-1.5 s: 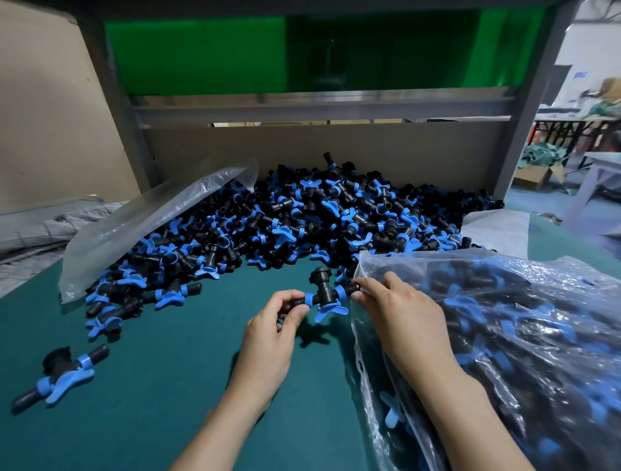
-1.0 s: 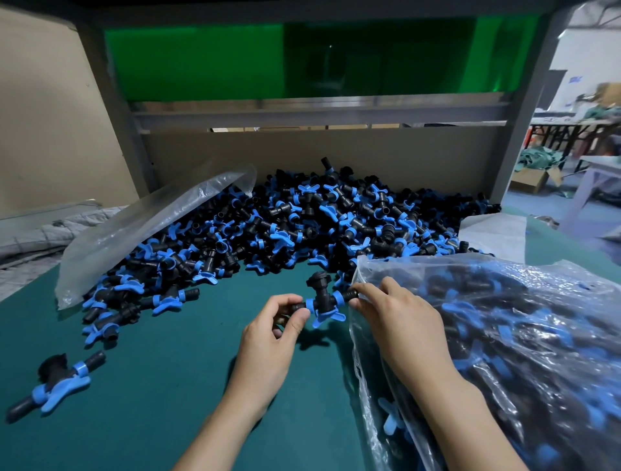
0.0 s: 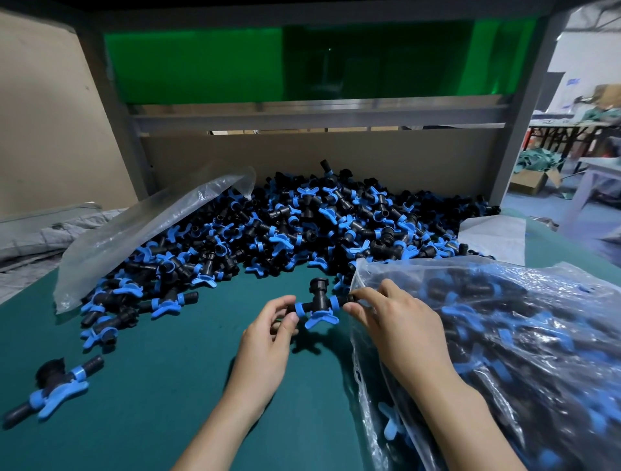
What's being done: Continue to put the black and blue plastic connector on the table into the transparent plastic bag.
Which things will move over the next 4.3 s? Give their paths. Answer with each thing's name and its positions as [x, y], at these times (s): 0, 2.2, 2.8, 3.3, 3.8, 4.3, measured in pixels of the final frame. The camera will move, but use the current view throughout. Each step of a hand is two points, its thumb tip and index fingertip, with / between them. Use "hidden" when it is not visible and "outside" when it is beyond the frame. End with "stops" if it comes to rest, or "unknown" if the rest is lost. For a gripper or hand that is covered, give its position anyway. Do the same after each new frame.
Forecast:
transparent plastic bag of connectors: [505, 360] [546, 348] [495, 327] [503, 332] [505, 337] [503, 347]
black and blue plastic connector: hidden hidden hidden [293, 255] [322, 299] [327, 298]
left hand: [293, 315]/[299, 300] [419, 304]/[429, 300] [262, 228]/[263, 209] [270, 260]/[282, 272] [297, 294]/[305, 325] [300, 294]/[311, 330]
right hand: [346, 309]/[356, 302] [390, 243]/[371, 233] [402, 267]/[404, 243] [387, 270]/[386, 258] [368, 280]/[366, 285] [360, 285]/[361, 292]

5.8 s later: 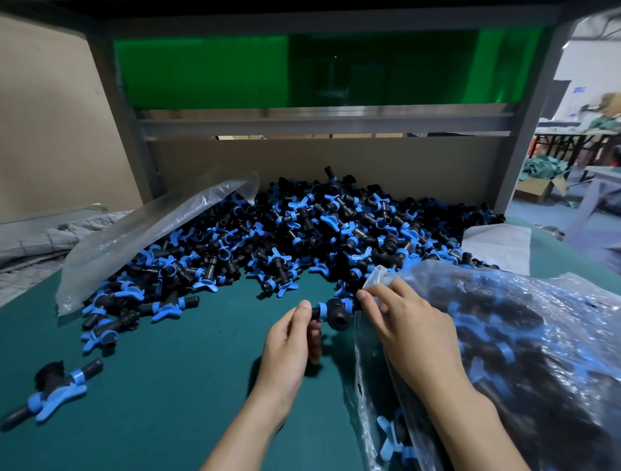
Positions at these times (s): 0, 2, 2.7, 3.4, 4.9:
transparent plastic bag of connectors: [506, 364] hidden [508, 372] [512, 376] [512, 376]
black and blue plastic connector: [265, 283] [265, 283] [258, 287] [323, 310] [302, 319]

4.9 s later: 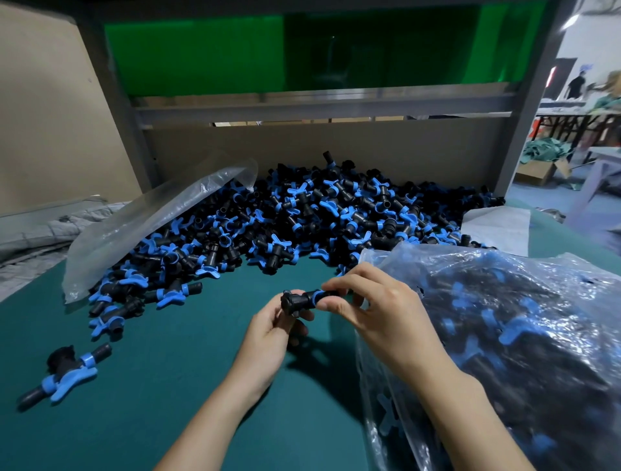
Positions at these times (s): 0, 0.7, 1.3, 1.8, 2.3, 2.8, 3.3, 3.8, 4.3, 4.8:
transparent plastic bag of connectors: [506, 352] [506, 352] [558, 365] [601, 363] [522, 337] [493, 323] [499, 345] stops
black and blue plastic connector: [303, 301] [318, 294] [320, 311] hidden hidden hidden hidden hidden hidden hidden
black and blue plastic connector: [276, 253] [276, 253] [276, 253] [276, 253] [276, 253] [276, 253] [293, 280] [317, 295] [316, 292] [311, 292]
left hand: [294, 311]/[310, 299] [293, 296]/[301, 292] [288, 319]/[294, 311] unknown
right hand: [320, 299]/[323, 288] [344, 286]/[346, 281] [395, 295]/[382, 257] [381, 224]/[366, 193] [382, 245]/[373, 229] [381, 268]/[379, 262] [358, 279]/[352, 254] [344, 289]/[336, 277] [342, 288]/[335, 276] [336, 293]/[333, 285]

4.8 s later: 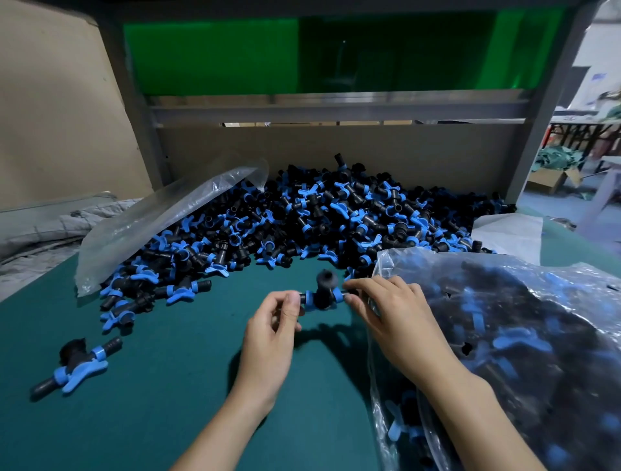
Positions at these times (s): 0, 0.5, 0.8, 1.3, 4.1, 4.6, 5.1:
transparent plastic bag of connectors: [514, 353] [514, 353] [514, 353] [514, 353] [578, 380] [521, 355] [526, 355]
black and blue plastic connector: [324, 293] [342, 310] [342, 310] [319, 296] hidden hidden hidden
left hand: [295, 294]/[306, 303] [338, 311]/[340, 292] [338, 310]/[340, 291] [294, 294]/[304, 294] [394, 309]/[397, 311] [288, 272]/[290, 249] [278, 262]/[275, 260]
right hand: [347, 295]/[344, 288] [353, 310]/[340, 295] [350, 310]/[339, 295] [345, 295]/[344, 290] [396, 230]/[381, 214] [387, 282]/[387, 274] [388, 280]/[385, 271]

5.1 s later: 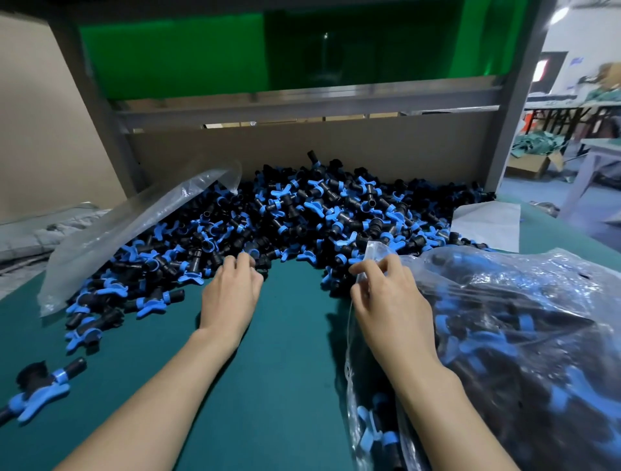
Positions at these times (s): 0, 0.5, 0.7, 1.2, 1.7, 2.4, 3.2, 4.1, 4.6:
black and blue plastic connector: [258, 263] [300, 298] [292, 297] [297, 296] [299, 295] [305, 298] [301, 296] [318, 300] [291, 293]
left hand: [250, 267]/[248, 265] [266, 297]/[281, 298] [261, 296]/[277, 297] [274, 296]/[286, 293] [277, 302]/[283, 288] [282, 306]/[283, 287] [283, 307]/[283, 287] [326, 316]/[325, 299] [267, 294]/[278, 284]
right hand: [360, 279]/[357, 270] [337, 286]/[324, 268] [318, 294]/[311, 275] [324, 289]/[318, 287] [325, 295]/[319, 288] [329, 301]/[325, 291] [328, 298]/[317, 285] [333, 311]/[319, 297] [317, 301]/[324, 290]

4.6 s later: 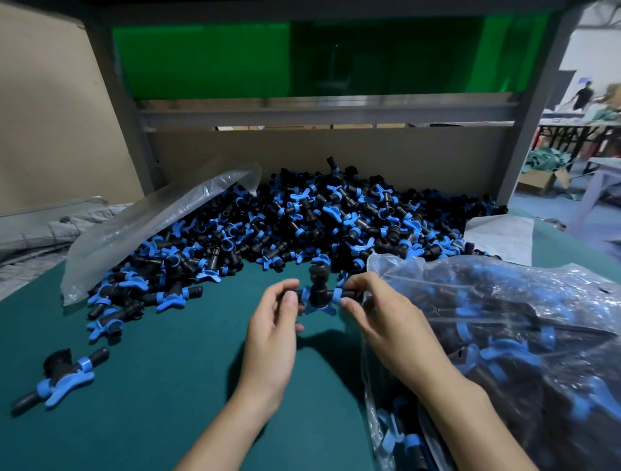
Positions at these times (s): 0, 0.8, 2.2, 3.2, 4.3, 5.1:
transparent plastic bag of connectors: [506, 356] [539, 370] [599, 378] [563, 363] [503, 351] [503, 351]
black and blue plastic connector: [319, 293] [312, 300] [359, 325] hidden hidden hidden
black and blue plastic connector: hidden hidden hidden hidden [289, 273] [323, 301]
left hand: [291, 293]/[302, 285] [285, 308]/[300, 304] [326, 324]/[340, 325] [407, 308]/[421, 324] [266, 288]/[271, 307] [301, 303]/[302, 294]
right hand: [341, 303]/[347, 292] [394, 314]/[389, 285] [415, 290]/[401, 261] [400, 225]/[405, 210] [345, 280]/[338, 265] [342, 305]/[342, 293]

